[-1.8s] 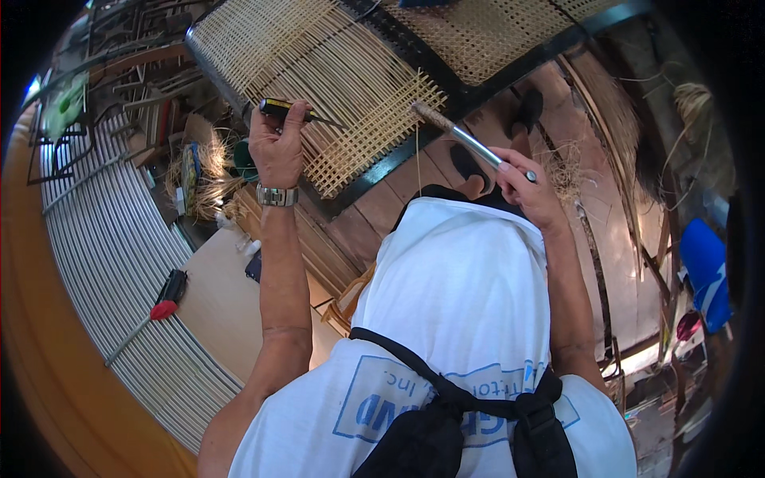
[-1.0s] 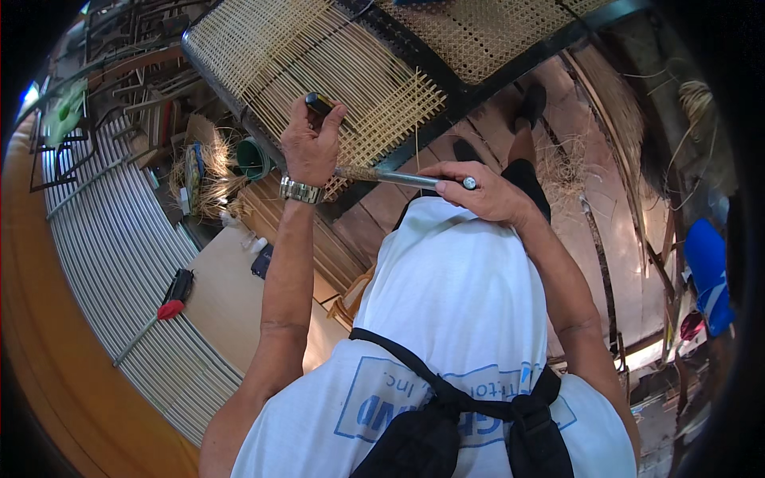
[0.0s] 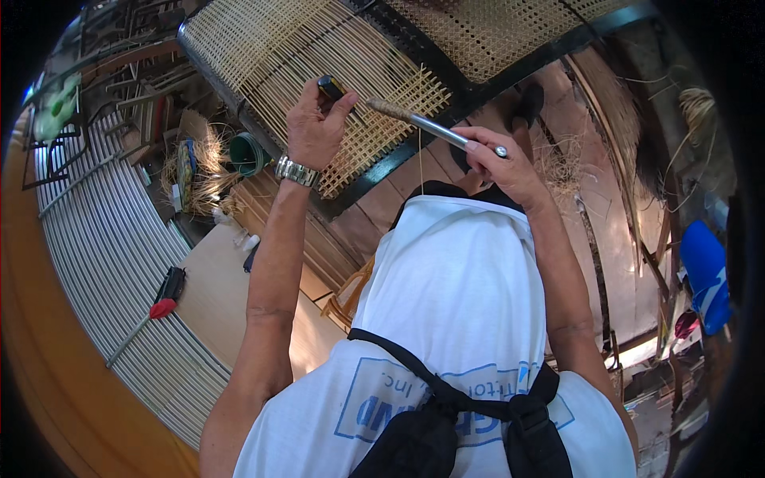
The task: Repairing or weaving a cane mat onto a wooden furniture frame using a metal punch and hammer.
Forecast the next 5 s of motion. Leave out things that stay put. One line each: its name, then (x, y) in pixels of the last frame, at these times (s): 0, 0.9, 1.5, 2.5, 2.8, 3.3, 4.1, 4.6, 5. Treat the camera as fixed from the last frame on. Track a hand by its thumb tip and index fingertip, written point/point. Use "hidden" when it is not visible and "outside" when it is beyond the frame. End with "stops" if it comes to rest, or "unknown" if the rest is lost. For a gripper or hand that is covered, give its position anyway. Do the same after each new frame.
awl with black and yellow handle: (336, 93) (328, 89) (345, 89) (345, 100) (357, 102) (342, 106) (331, 91) (341, 84) (322, 90)
hammer with silver metal handle: (433, 128) (419, 159) (438, 119) (434, 138) (441, 141) (460, 148) (472, 112) (462, 110) (448, 112)
left hand: (356, 94)/(339, 90) (350, 90)/(333, 84) (362, 94)/(345, 86) (364, 102)/(349, 93) (374, 107)/(359, 97) (358, 107)/(345, 99) (350, 90)/(332, 86) (359, 86)/(343, 81) (346, 88)/(328, 83)
right hand: (469, 143)/(453, 131) (456, 178)/(441, 162) (474, 144)/(459, 131) (471, 159)/(456, 144) (479, 160)/(466, 145) (490, 180)/(478, 163) (504, 132)/(490, 128) (493, 129)/(480, 126) (479, 139)/(465, 134)

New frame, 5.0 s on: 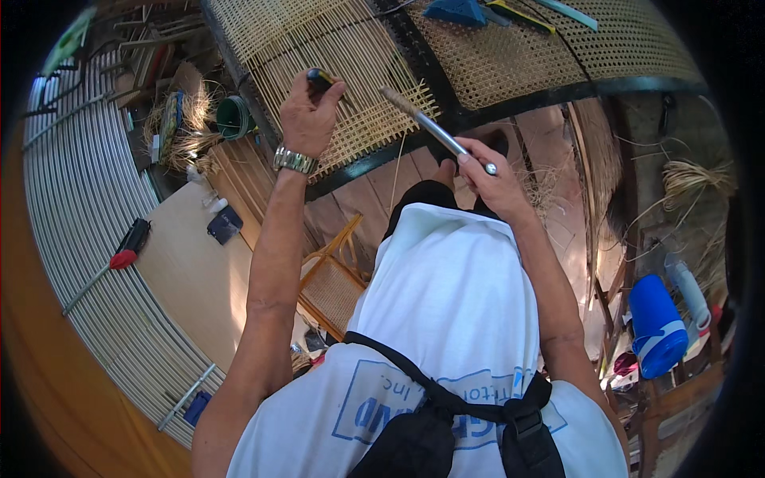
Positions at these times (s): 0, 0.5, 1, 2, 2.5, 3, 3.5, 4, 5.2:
awl with black and yellow handle: (325, 84) (322, 95) (320, 100) (348, 80) (348, 91) (358, 93) (361, 98) (344, 96) (334, 95)
hammer with silver metal handle: (435, 129) (404, 169) (386, 173) (422, 129) (436, 131) (441, 128) (433, 137) (438, 138) (430, 143)
left hand: (347, 87)/(332, 78) (340, 96)/(326, 89) (338, 98)/(323, 95) (363, 87)/(349, 79) (365, 95)/(351, 86) (373, 99)/(357, 90) (374, 106)/(361, 95) (364, 101)/(349, 91) (350, 97)/(334, 93)
right hand: (456, 160)/(445, 152) (434, 187)/(425, 175) (416, 191)/(406, 179) (447, 151)/(440, 142) (458, 152)/(449, 143) (460, 153)/(452, 144) (459, 160)/(449, 151) (460, 161)/(449, 151) (453, 171)/(442, 159)

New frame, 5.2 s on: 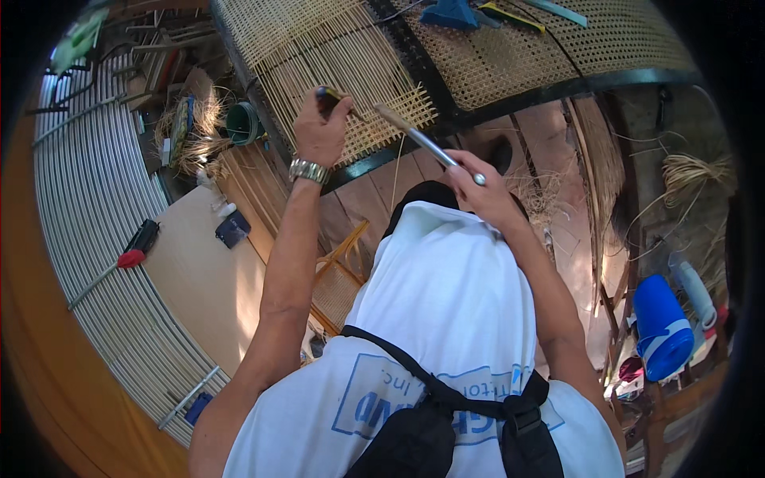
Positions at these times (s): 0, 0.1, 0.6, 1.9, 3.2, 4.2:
awl with black and yellow handle: (335, 98) (319, 99) (332, 94) (341, 96) (357, 102) (358, 100)
hammer with silver metal handle: (427, 143) (468, 141) (411, 168) (415, 154) (438, 135) (424, 145)
left hand: (350, 100)/(335, 96) (335, 95)/(323, 94) (351, 94)/(335, 90) (360, 97)/(346, 89) (372, 107)/(358, 94) (372, 108)/(357, 98)
right hand: (449, 169)/(440, 159) (479, 177)/(469, 166) (439, 190)/(431, 178) (443, 175)/(435, 166) (456, 159)/(449, 150) (451, 169)/(444, 161)

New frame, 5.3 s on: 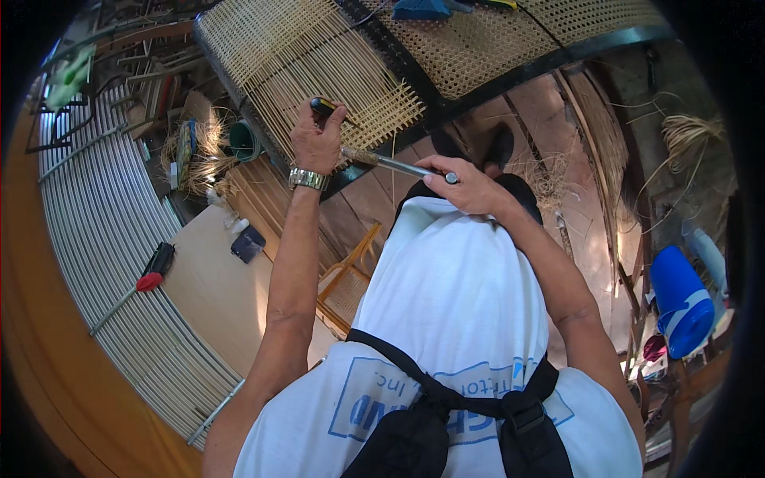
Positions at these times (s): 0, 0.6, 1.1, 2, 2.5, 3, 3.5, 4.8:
awl with black and yellow handle: (329, 110) (327, 93) (338, 87) (307, 220) outside outside outside outside
hammer with silver metal handle: (396, 165) (438, 123) (428, 105) (522, 146) (521, 122) (511, 119) (493, 132) (477, 187)
left hand: (343, 108)/(329, 104) (342, 91)/(327, 90) (354, 91)/(339, 85) (276, 237)/(321, 202) outside outside outside outside
right hand: (425, 178)/(418, 168) (463, 143)/(453, 135) (446, 127)/(437, 119) (546, 177)/(536, 167) (548, 155)/(538, 141) (539, 156)/(528, 141) (527, 171)/(516, 153) (507, 215)/(498, 200)

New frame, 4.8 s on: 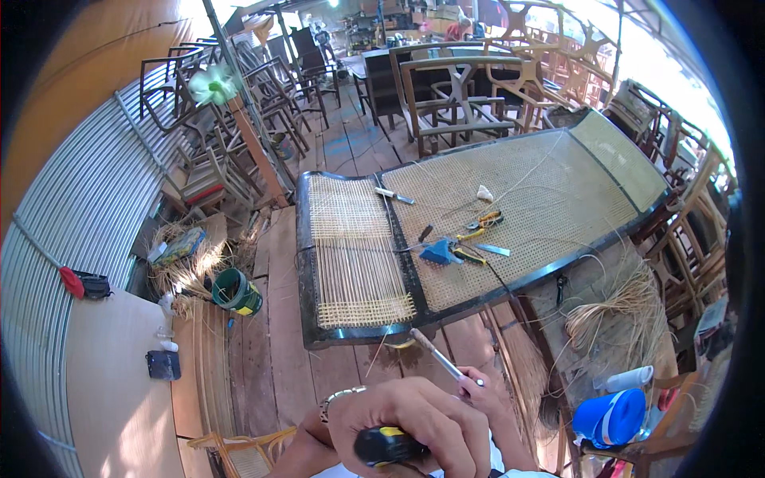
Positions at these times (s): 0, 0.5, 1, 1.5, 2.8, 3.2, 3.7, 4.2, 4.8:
awl with black and yellow handle: (392, 448) (529, 425) outside (429, 466) (398, 281) (396, 271) (405, 274) (406, 274) (404, 285)
hammer with silver metal handle: (442, 360) (455, 356) (469, 370) (485, 339) (414, 341) (408, 340) (420, 328) (416, 339) (411, 346)
left hand: outside outside outside (412, 472)/(470, 473) (405, 283)/(400, 278) (408, 275)/(403, 270) (414, 281)/(410, 275) (417, 283)/(412, 276) (413, 290)/(409, 285)
right hand: (461, 377)/(454, 371) (482, 384)/(475, 378) (487, 386)/(477, 377) (492, 366)/(490, 348) (423, 356)/(421, 350) (417, 354)/(417, 348) (427, 345)/(425, 339) (427, 353)/(425, 347) (421, 362)/(419, 354)

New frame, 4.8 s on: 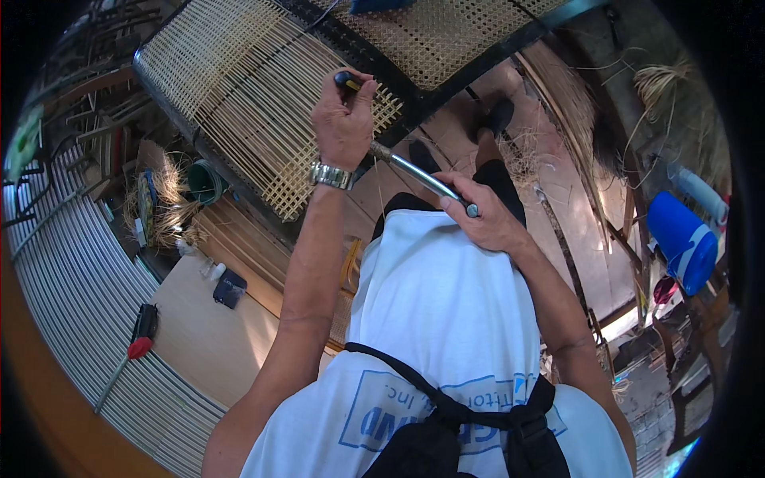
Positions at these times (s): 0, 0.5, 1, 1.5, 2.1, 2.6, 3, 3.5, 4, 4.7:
awl with black and yellow handle: (351, 84) (361, 83) (336, 79) (345, 77) (339, 81) (329, 76) (327, 77) (339, 81) (351, 93) (338, 85)
hammer with silver metal handle: (418, 174) (418, 186) (424, 171) (434, 133) (422, 163) (424, 152) (418, 155) (424, 160) (429, 171) (424, 155)
left hand: (371, 83)/(359, 79) (380, 85)/(368, 80) (358, 75)/(344, 73) (369, 75)/(354, 73) (363, 76)/(346, 75) (351, 70)/(336, 69) (351, 71)/(335, 71) (366, 77)/(351, 73) (372, 87)/(358, 82) (361, 76)/(349, 75)
right hand: (445, 200)/(436, 178) (446, 211)/(438, 190) (453, 198)/(444, 174) (460, 173)/(454, 151) (449, 185)/(441, 162) (457, 182)/(450, 160) (453, 186)/(446, 163) (454, 186)/(445, 166) (457, 193)/(449, 170) (456, 178)/(449, 157)

